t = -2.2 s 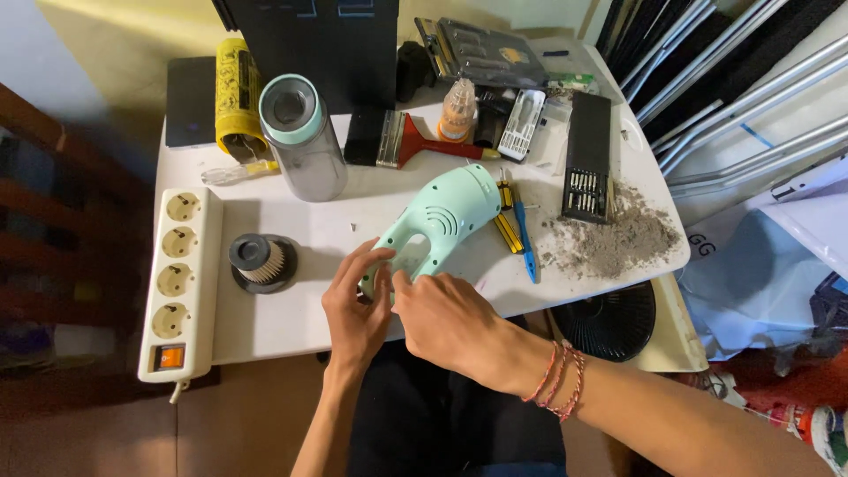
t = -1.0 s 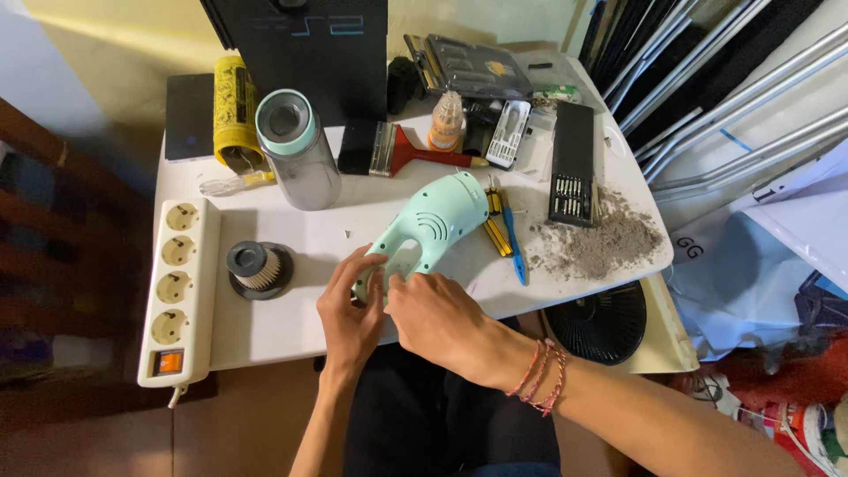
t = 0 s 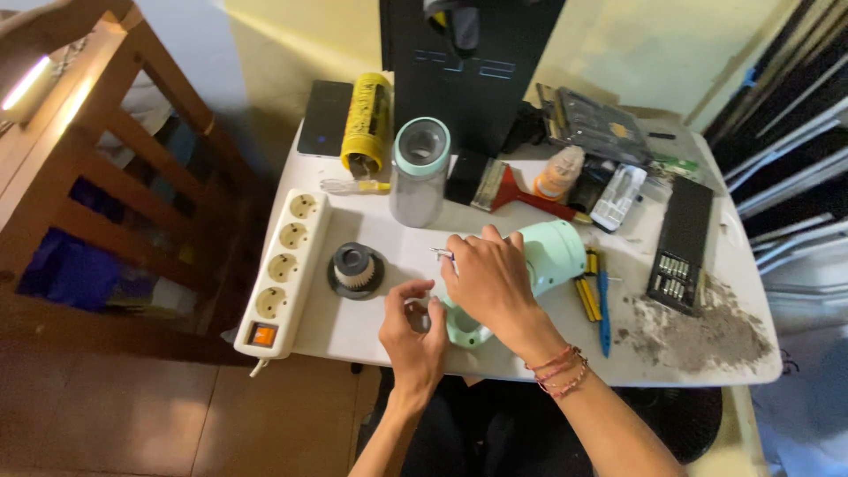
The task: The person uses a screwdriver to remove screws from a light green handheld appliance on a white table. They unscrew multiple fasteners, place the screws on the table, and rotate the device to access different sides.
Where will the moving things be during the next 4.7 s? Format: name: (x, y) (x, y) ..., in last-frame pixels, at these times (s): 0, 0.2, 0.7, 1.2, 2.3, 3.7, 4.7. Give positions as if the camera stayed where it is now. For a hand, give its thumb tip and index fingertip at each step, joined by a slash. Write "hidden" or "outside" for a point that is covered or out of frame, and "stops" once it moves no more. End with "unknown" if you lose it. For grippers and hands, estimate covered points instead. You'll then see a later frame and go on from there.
light green handheld vacuum: (530, 268) (530, 268) (530, 268) (521, 272) (548, 262) stops
blue-handled screwdriver: (448, 254) (442, 249) (429, 250) (537, 271) (586, 292) (604, 312) (607, 315)
left hand: (435, 300)/(424, 286) (430, 297)/(422, 287) (434, 301)/(427, 291) (476, 304)/(475, 293) (548, 283)/(551, 273) (533, 286)/(538, 283) (534, 292)/(538, 289)
right hand: (445, 260)/(455, 256) (439, 256)/(454, 256) (444, 254)/(447, 261) (502, 271)/(504, 276) (582, 288)/(564, 282) (574, 313)/(571, 291) (574, 313)/(575, 294)

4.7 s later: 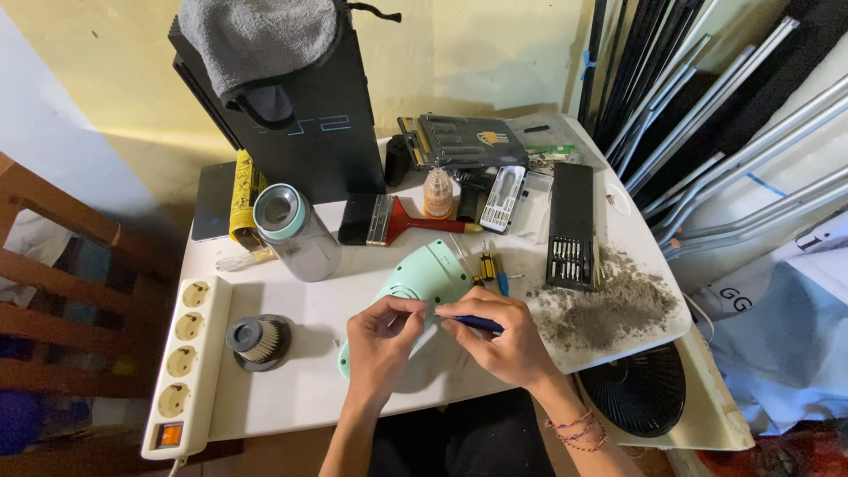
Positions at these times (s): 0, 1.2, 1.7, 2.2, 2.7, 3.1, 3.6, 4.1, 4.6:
light green handheld vacuum: (413, 289) (413, 289) (413, 289) (413, 289) (411, 293) (414, 298) (414, 311) stops
blue-handled screwdriver: (476, 322) (479, 334) (478, 329) (477, 328) (502, 307) (505, 307) (507, 302) (503, 299) (493, 293)
left hand: (419, 314)/(425, 310) (427, 320)/(433, 318) (427, 317)/(428, 309) (437, 321)/(429, 302) (443, 341)/(390, 254) (423, 338)/(397, 253) (416, 350)/(419, 259) (412, 351)/(418, 257) (420, 355)/(422, 258)
right hand: (446, 328)/(442, 311) (451, 335)/(443, 326) (449, 332)/(440, 315) (448, 327)/(430, 313) (482, 308)/(471, 290) (482, 310)/(472, 293) (489, 303)/(478, 279) (486, 301)/(479, 282) (479, 291)/(472, 273)

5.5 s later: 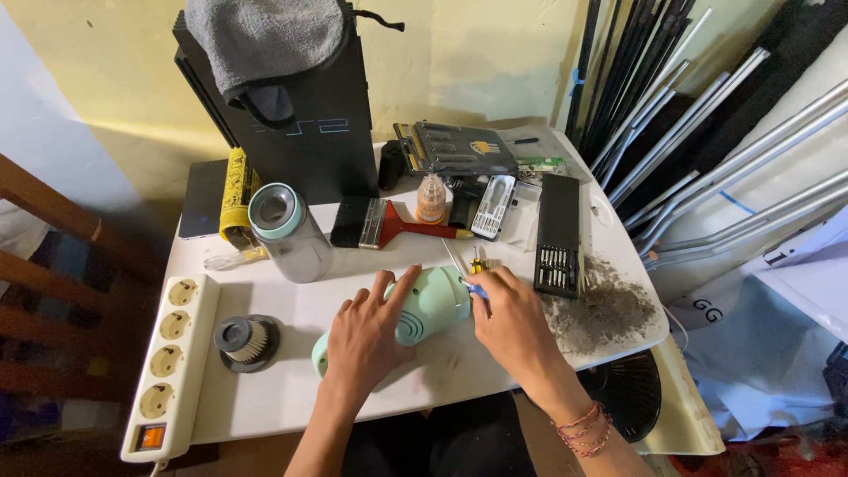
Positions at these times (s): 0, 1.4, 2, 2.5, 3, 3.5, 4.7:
right hand: (471, 293)/(471, 280) (464, 297)/(485, 301) (471, 292)/(489, 299) (471, 286)/(489, 299) (471, 277)/(486, 291) (469, 289)/(486, 300) (464, 294)/(484, 282)

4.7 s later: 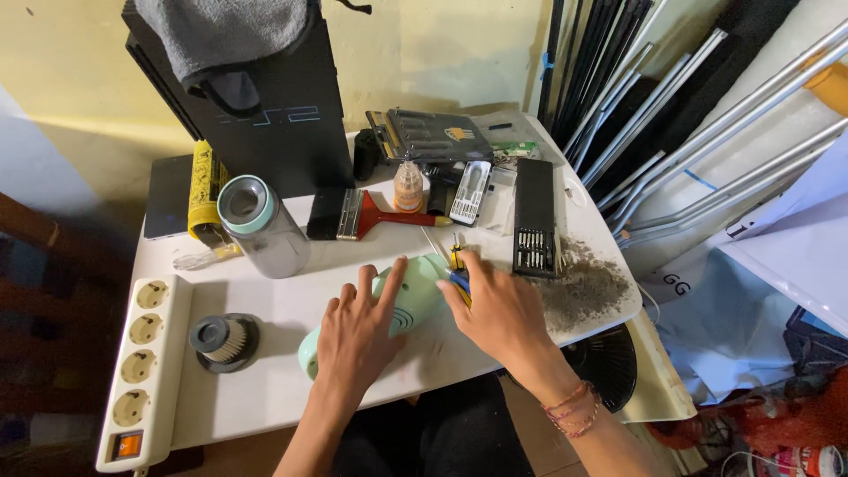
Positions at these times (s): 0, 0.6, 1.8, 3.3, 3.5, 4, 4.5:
right hand: (445, 280)/(464, 268) (449, 288)/(471, 274) (454, 283)/(471, 286) (450, 286)/(465, 279) stops

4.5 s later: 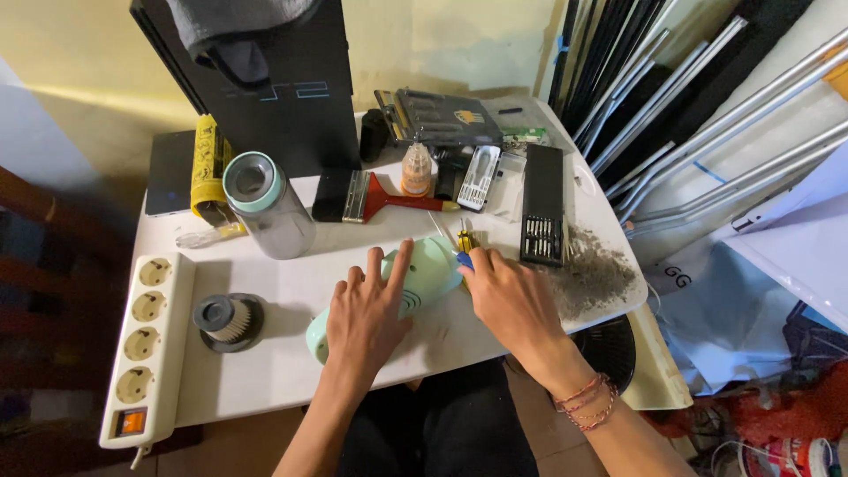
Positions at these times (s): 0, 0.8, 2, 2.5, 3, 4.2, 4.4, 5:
left hand: (405, 325)/(404, 240) (402, 326)/(406, 240) (403, 327)/(396, 243) (401, 325)/(395, 243) (404, 331)/(396, 241) (398, 315)/(390, 260) stops
right hand: (460, 270)/(478, 266) (461, 263)/(480, 275) (457, 264)/(480, 270) (457, 265)/(476, 265) (447, 272)/(472, 260) (462, 252)/(478, 279) (456, 265)/(477, 265) (461, 267)/(476, 259)

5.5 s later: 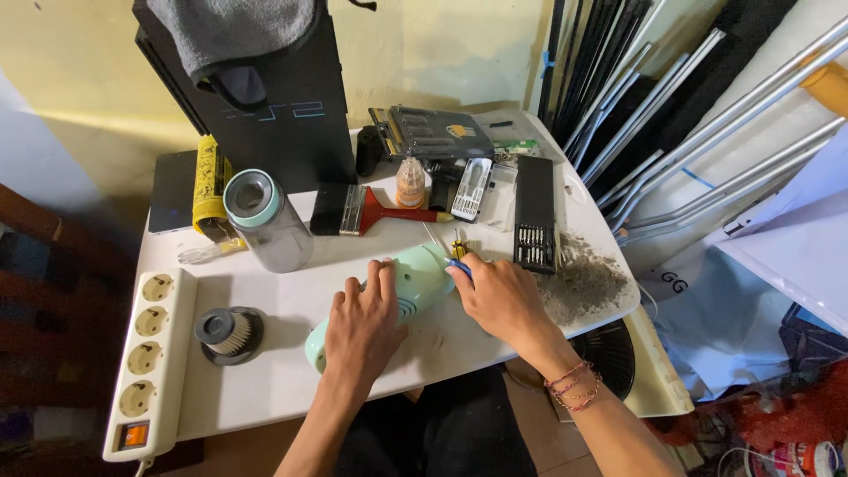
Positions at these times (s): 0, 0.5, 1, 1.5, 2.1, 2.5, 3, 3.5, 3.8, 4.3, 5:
light green handheld vacuum: (404, 297) (404, 297) (398, 297) (392, 298) (385, 290) (387, 295) (377, 297) (380, 312) (381, 317) (394, 330) (398, 355)
blue-handled screwdriver: (460, 266) (464, 268) (489, 270) (460, 276) (450, 284) (457, 275) (447, 283) (439, 277) (435, 283) (440, 273) (412, 271)
left hand: (396, 330)/(382, 267) (397, 329)/(383, 268) (398, 329)/(377, 267) (398, 328)/(371, 263) (400, 320)/(367, 261) (398, 329)/(372, 258) (382, 363)/(338, 268) (360, 367)/(323, 299) (357, 367)/(331, 306) (348, 365)/(337, 336) (336, 382)/(343, 355)
right hand: (451, 268)/(468, 276) (450, 262)/(471, 278) (472, 267)/(482, 270) (457, 284)/(458, 258) (440, 291)/(437, 270) (452, 278)/(442, 266) (433, 282)/(424, 271) (423, 267)/(419, 258) (414, 273)/(414, 264) (415, 269)/(414, 260) (394, 278)/(401, 272)

